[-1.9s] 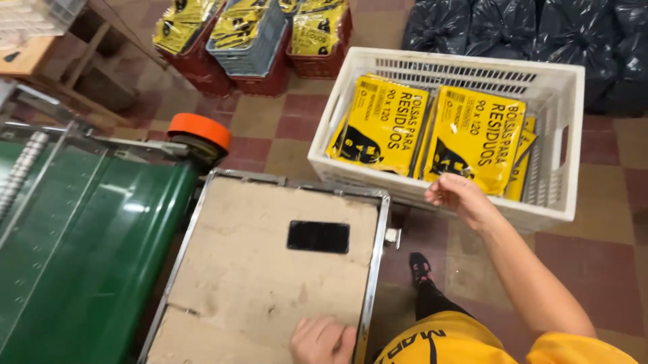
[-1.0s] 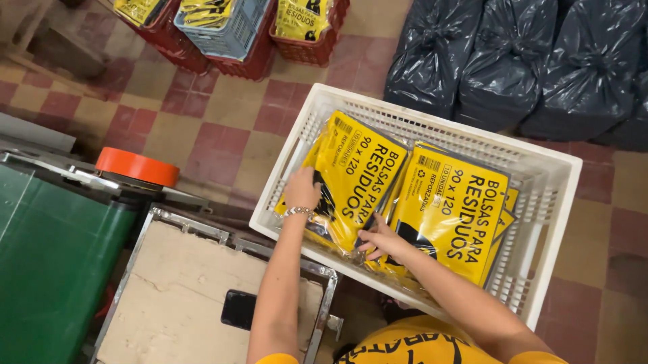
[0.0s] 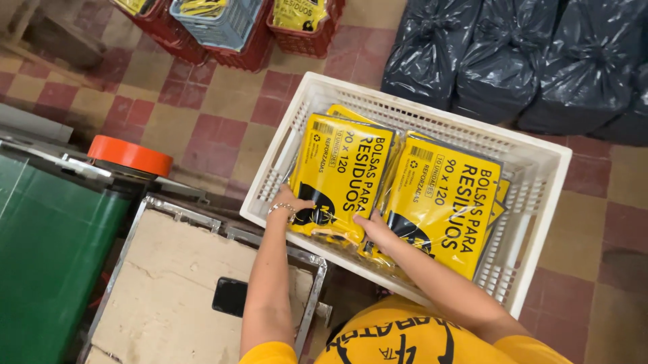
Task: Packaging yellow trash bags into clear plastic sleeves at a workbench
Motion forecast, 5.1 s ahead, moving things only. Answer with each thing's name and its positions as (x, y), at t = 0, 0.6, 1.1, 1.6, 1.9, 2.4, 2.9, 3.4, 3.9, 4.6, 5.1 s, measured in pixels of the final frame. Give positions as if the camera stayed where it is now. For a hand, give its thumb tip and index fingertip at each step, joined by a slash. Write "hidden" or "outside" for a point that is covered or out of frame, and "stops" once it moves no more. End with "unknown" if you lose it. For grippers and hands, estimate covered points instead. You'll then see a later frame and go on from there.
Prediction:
filled yellow trash bag packs: (341, 178) (377, 181) (437, 215) (370, 225) hidden hidden hidden hidden hidden hidden hidden
left hand: (316, 201)/(289, 189) (347, 214)/(338, 197) (399, 244)/(377, 222) (275, 363)/(272, 357) outside outside outside outside outside outside outside
right hand: (358, 215)/(368, 213) (383, 220)/(419, 209) (440, 267)/(474, 259) (324, 295)/(320, 263) outside outside outside outside outside outside outside

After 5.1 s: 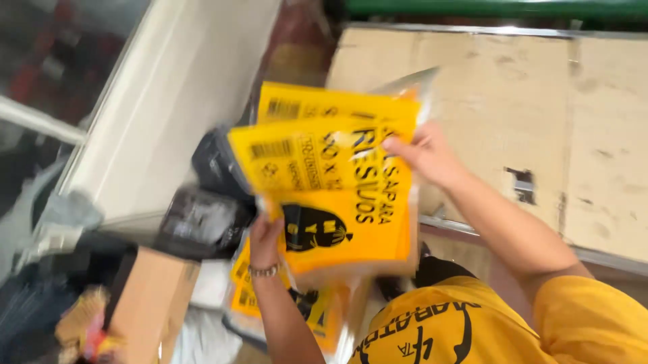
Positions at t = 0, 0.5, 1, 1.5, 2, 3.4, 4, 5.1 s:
bunch of empty yellow printed plastic sleeves: (336, 190) (440, 166) (449, 150) (450, 150) (443, 151) (453, 149) stops
left hand: (282, 218)/(278, 215) (395, 150)/(390, 144) (509, 164)/(494, 154) (509, 145)/(499, 156) (502, 145)/(529, 127) (515, 139)/(511, 144) (509, 138)/(510, 139) (530, 160)/(515, 136)
right hand: (367, 139)/(366, 143) (526, 170)/(526, 169) (539, 160)/(545, 154) (526, 158)/(536, 148) (514, 160)/(526, 149) (524, 158)/(529, 154) (519, 159)/(535, 147) (519, 148)/(524, 141)

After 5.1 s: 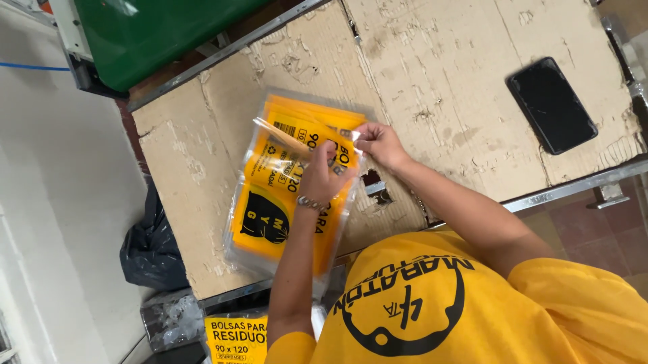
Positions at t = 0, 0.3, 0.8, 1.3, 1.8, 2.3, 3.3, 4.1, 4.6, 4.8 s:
left hand: (357, 169)/(335, 149) (361, 152)/(345, 142) (327, 157)/(324, 157) (322, 159)/(322, 166) (325, 161)/(321, 167) (309, 170)/(308, 173) (327, 162)/(327, 159) (318, 172)/(299, 171) (316, 171)/(290, 160) (313, 170)/(291, 148)
right hand: (353, 144)/(353, 134) (350, 137)/(355, 138) (358, 135)/(365, 133) (324, 169)/(335, 142) (326, 175)/(330, 152) (350, 146)/(351, 143) (337, 142)/(339, 145) (345, 180)/(352, 146) (338, 184)/(331, 166) (349, 166)/(349, 142)

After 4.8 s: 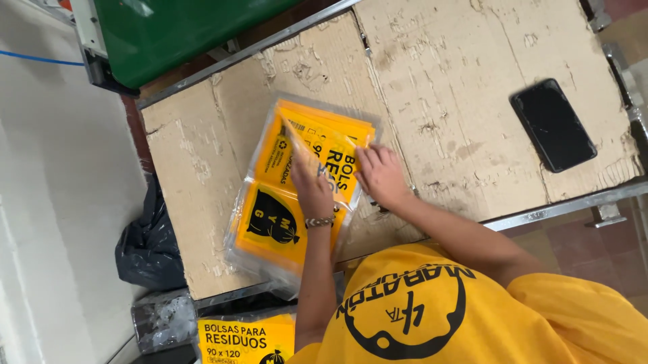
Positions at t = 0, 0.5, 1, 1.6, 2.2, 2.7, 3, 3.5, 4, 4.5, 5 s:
left hand: (319, 175)/(299, 152) (324, 155)/(326, 167) (317, 175)/(314, 155) (315, 173)/(307, 163) (346, 153)/(340, 164) (354, 158)/(343, 165) (327, 167)/(327, 161) (337, 157)/(338, 172) (323, 170)/(314, 162) (339, 162)/(337, 158) (338, 160)/(335, 160)
right hand: (355, 173)/(356, 149) (327, 181)/(324, 166) (357, 180)/(357, 153) (359, 174)/(362, 151) (347, 168)/(347, 155) (349, 183)/(354, 182) (362, 172)/(368, 155) (363, 160)/(362, 156) (359, 168)/(362, 149) (359, 157)/(364, 155) (360, 156)/(365, 154)

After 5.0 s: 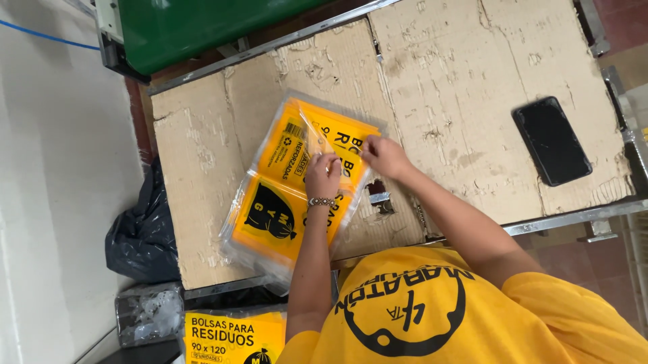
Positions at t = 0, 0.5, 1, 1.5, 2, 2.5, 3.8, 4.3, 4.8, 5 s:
left hand: (339, 160)/(337, 159) (336, 163)/(332, 166) (326, 167)/(334, 158) (362, 166)/(340, 160) (337, 161)/(334, 162) (331, 161)/(326, 166) (339, 162)/(350, 141) (348, 159)/(343, 160) (336, 161)/(334, 163) (335, 157)/(331, 159)
right hand: (361, 157)/(367, 155) (365, 164)/(368, 149) (362, 164)/(366, 154) (350, 153)/(349, 154) (333, 154)/(336, 146) (330, 171)/(333, 154) (364, 160)/(364, 151) (349, 154)/(350, 151) (371, 155)/(381, 134) (370, 156)/(372, 147)

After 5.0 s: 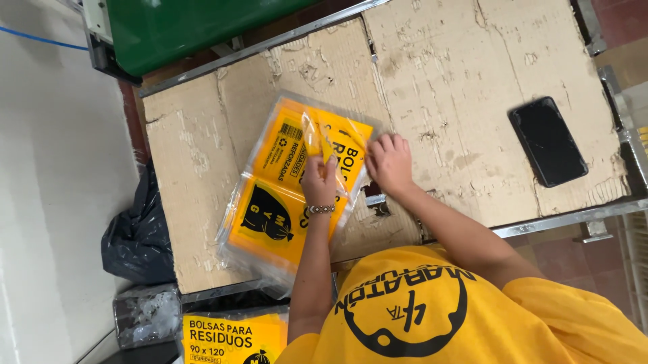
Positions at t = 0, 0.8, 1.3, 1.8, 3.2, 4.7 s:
left hand: (332, 159)/(328, 161) (348, 163)/(340, 155) (334, 158)/(333, 159) (332, 160)/(330, 161) (353, 164)/(340, 158) (342, 158)/(339, 159)
right hand: (367, 157)/(370, 148) (344, 143)/(345, 137) (345, 141)/(348, 138) (350, 141)/(353, 137) (340, 151)/(344, 152) (358, 146)/(357, 149)

